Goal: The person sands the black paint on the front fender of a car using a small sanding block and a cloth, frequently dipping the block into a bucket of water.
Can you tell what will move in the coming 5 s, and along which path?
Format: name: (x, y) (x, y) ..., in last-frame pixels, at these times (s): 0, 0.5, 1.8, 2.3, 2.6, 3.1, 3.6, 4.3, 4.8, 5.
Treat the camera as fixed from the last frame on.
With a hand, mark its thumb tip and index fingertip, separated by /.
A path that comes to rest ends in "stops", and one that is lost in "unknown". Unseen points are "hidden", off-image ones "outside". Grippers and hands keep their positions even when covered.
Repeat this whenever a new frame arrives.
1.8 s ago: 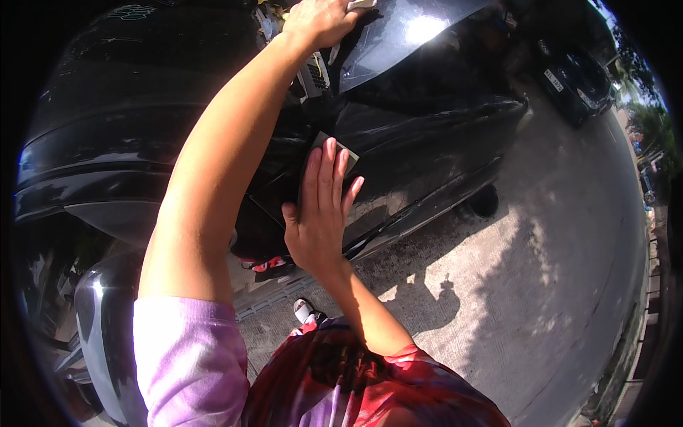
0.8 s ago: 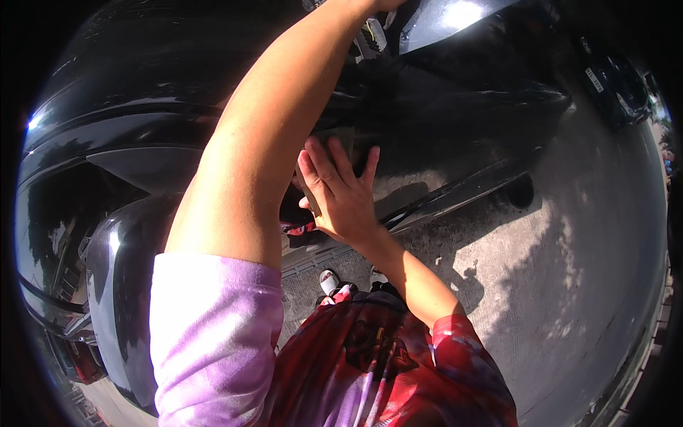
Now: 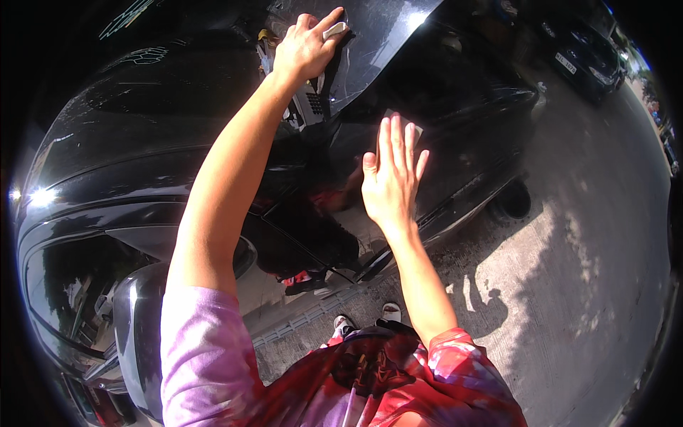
gray and yellow sandpaper block: (400, 132) (333, 197) (472, 156) (495, 167) (428, 184) (461, 165) (352, 215) (449, 173) (480, 146) (412, 198)
light gray cloth: (335, 31) (332, 30) (326, 30) (322, 25) (315, 29) (344, 22) (346, 28) (348, 35) (319, 19) (299, 23)
left hand: (333, 35)/(338, 21) (329, 36)/(337, 25) (334, 26)/(333, 8) (333, 24)/(333, 8) (332, 27)/(329, 8) (334, 34)/(343, 18) (338, 26)/(345, 8) (337, 33)/(325, 20) (324, 19)/(323, 4) (308, 19)/(311, 3)
right hand: (365, 155)/(389, 120) (303, 232)/(316, 190) (456, 156)/(475, 147) (475, 157)/(491, 154) (412, 194)/(438, 177) (451, 165)/(465, 157) (321, 264)/(325, 227) (414, 186)/(434, 159) (457, 145)/(476, 142) (392, 188)/(424, 174)

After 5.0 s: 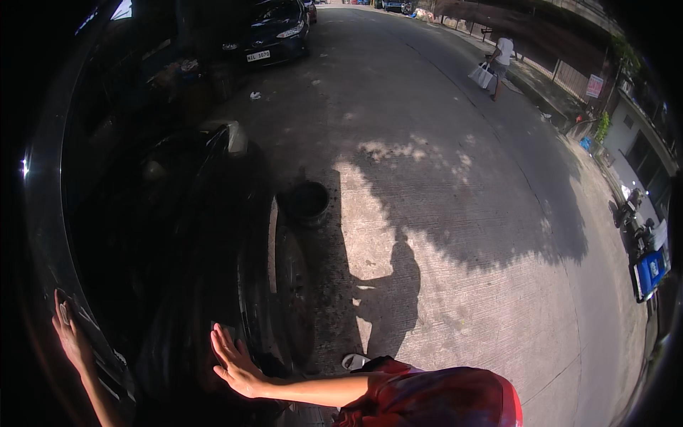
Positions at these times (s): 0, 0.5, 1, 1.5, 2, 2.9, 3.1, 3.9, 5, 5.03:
gray and yellow sandpaper block: (224, 339) (220, 309) (157, 322) (193, 192) (283, 170) (356, 179) (374, 186) (352, 177) (363, 185) (363, 185)
light gray cloth: (64, 314) (68, 313) (126, 331) (183, 224) (229, 171) (351, 169) (371, 176) (345, 166) (361, 178) (361, 178)
left hand: (64, 308)/(55, 290) (70, 307)/(61, 290) (124, 329)/(104, 308) (177, 212)/(172, 212) (225, 162)/(223, 161) (185, 142)/(174, 143) (190, 158)/(179, 166) (193, 161)/(182, 173) stops
right hand: (208, 350)/(211, 317) (209, 324)/(210, 289) (175, 360)/(147, 328) (188, 226)/(182, 193) (287, 161)/(280, 164) (349, 171)/(356, 174) (365, 177)/(374, 183) (344, 167)/(352, 170) (358, 177)/(366, 182) (358, 177)/(366, 182)

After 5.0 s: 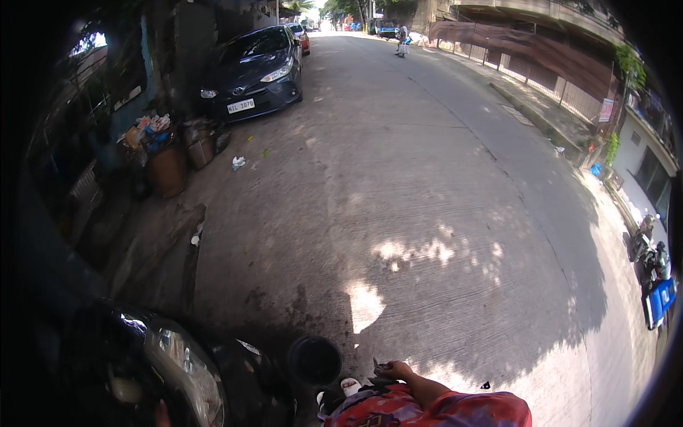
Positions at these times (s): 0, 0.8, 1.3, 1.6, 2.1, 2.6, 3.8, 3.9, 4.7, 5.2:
gray and yellow sandpaper block: (383, 380) (377, 377) (377, 377) (376, 378) (381, 373) (343, 368) (305, 370) (285, 388) hidden outside
light gray cloth: (380, 368) (375, 366) (374, 365) (374, 366) (375, 362) (326, 361) (283, 364) (255, 378) hidden hidden
left hand: (160, 398)/(156, 400) (159, 399)/(158, 403) (155, 394)/(154, 398) (155, 392)/(154, 397) (153, 400)/(153, 402) (176, 403)/(173, 403) (182, 400)/(176, 401) (194, 405)/(182, 402) unknown
right hand: (377, 374)/(385, 369) (376, 369)/(381, 365) (374, 369)/(380, 365) (375, 370)/(380, 365) (382, 364)/(385, 361) (335, 358)/(335, 357) (292, 362)/(288, 361) (265, 379)/(260, 376) unknown

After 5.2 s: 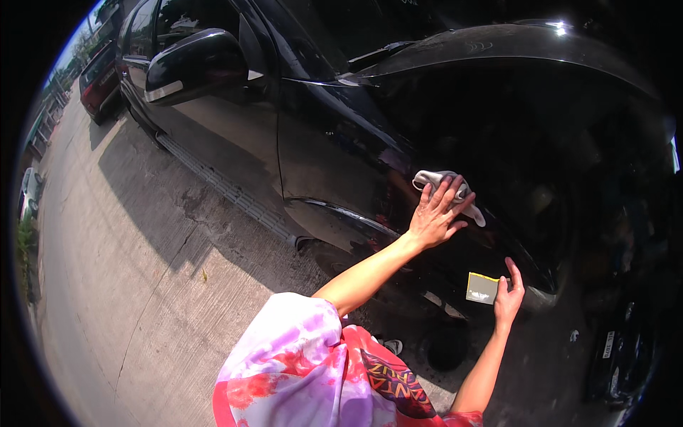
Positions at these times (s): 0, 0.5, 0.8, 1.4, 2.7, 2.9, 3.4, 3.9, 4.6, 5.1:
gray and yellow sandpaper block: (483, 288) (423, 396) (443, 349) (404, 401) (443, 311) (482, 307) (468, 327) (434, 220) (300, 182) (316, 186)
light gray cloth: (446, 189) (293, 158) (439, 248) (394, 225) (448, 205) (478, 192) (424, 155) (427, 150) (427, 175) (427, 176)
left hand: (467, 222)/(473, 189) (322, 163)/(303, 153) (436, 280)/(450, 257) (419, 235)/(399, 221) (449, 200)/(457, 199) (481, 189)/(484, 181) (448, 149)/(443, 137) (437, 163)/(451, 148) (449, 170)/(462, 155) (450, 169)/(464, 152)
right hand: (503, 285)/(508, 265) (434, 396)/(440, 396) (456, 349)/(463, 339) (412, 395)/(425, 396) (451, 323)/(453, 321) (490, 313)/(497, 308) (465, 325)/(474, 331) (423, 208)/(448, 226) (285, 168)/(307, 183) (306, 175)/(329, 190)

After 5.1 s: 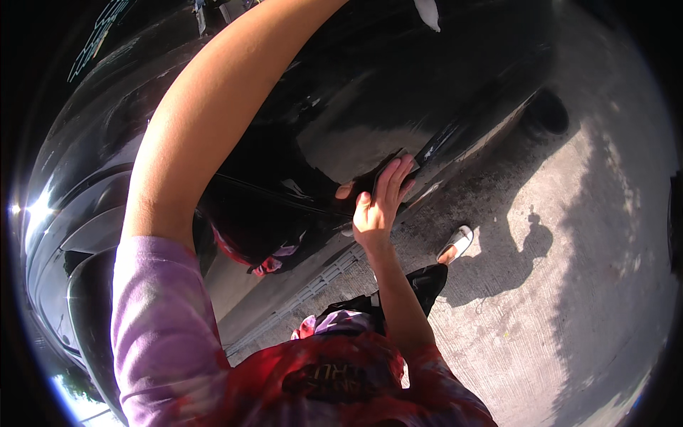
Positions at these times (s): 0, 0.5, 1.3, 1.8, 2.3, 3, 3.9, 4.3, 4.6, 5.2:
gray and yellow sandpaper block: (386, 176) (339, 140) (366, 200) (361, 200) (384, 188) (434, 98) (348, 182) (375, 145) (420, 66) (411, 184)
light gray cloth: (428, 13) (436, 18) (451, 16) hidden hidden (436, 14) (447, 23) (428, 14) (442, 16) outside
right hand: (364, 188)/(396, 158) (310, 199)/(310, 157) (343, 228)/(327, 213) (335, 224)/(366, 187) (360, 206)/(389, 173) (397, 120)/(428, 88) (327, 209)/(326, 173) (340, 170)/(376, 135) (376, 99)/(410, 62) (450, 200)/(439, 173)

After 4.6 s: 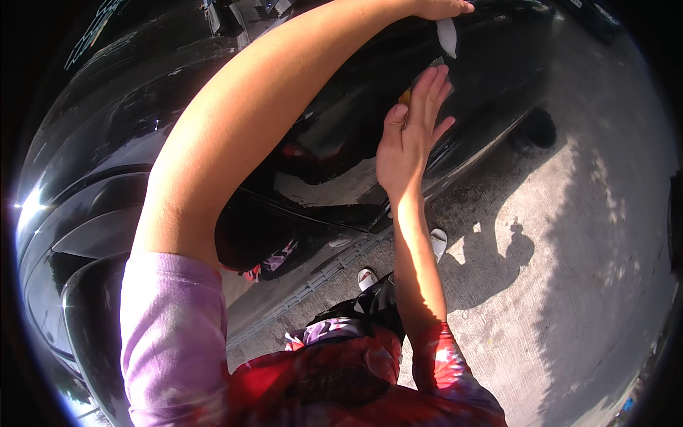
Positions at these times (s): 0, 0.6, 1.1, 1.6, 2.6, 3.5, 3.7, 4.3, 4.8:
gray and yellow sandpaper block: (425, 85) (404, 199) (502, 210) (526, 178) (540, 101) (429, 63) (415, 76) (481, 83) (588, 41)
light gray cloth: (447, 34) outside (383, 97) (499, 149) outside (420, 4) (426, 6) (409, 8) (398, 3)
left hand: (472, 6)/outside outside (416, 124)/(415, 117) (509, 147)/(513, 118) outside outside outside outside outside
right hand: (379, 115)/(414, 80) (443, 216)/(431, 188) (505, 216)/(503, 209) (541, 178)/(528, 173) (539, 110)/(539, 92) (390, 88)/(427, 53) (386, 96)/(432, 61) (465, 85)/(489, 76) (593, 48)/(588, 47)

